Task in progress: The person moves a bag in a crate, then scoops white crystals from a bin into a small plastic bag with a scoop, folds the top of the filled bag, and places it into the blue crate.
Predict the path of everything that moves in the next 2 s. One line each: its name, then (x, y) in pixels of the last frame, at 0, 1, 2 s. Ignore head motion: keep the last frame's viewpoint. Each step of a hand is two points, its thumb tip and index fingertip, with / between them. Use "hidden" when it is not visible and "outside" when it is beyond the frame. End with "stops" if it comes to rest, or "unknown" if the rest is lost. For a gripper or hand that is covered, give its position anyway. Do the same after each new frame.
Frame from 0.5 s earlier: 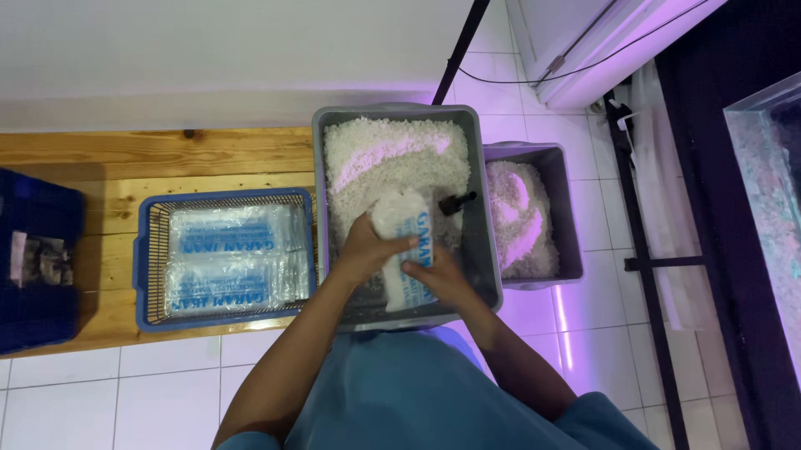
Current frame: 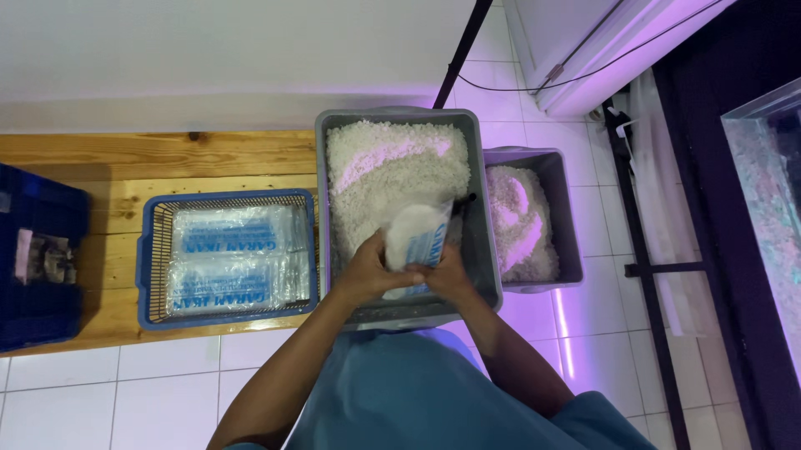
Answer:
filled plastic bag with blue print: (414, 246) (401, 257) (401, 265)
left hand: (418, 279)/(412, 226) (408, 275)/(406, 246) (408, 272)/(409, 249)
right hand: (404, 266)/(409, 253) (425, 239)/(428, 233) (421, 252)/(423, 251)

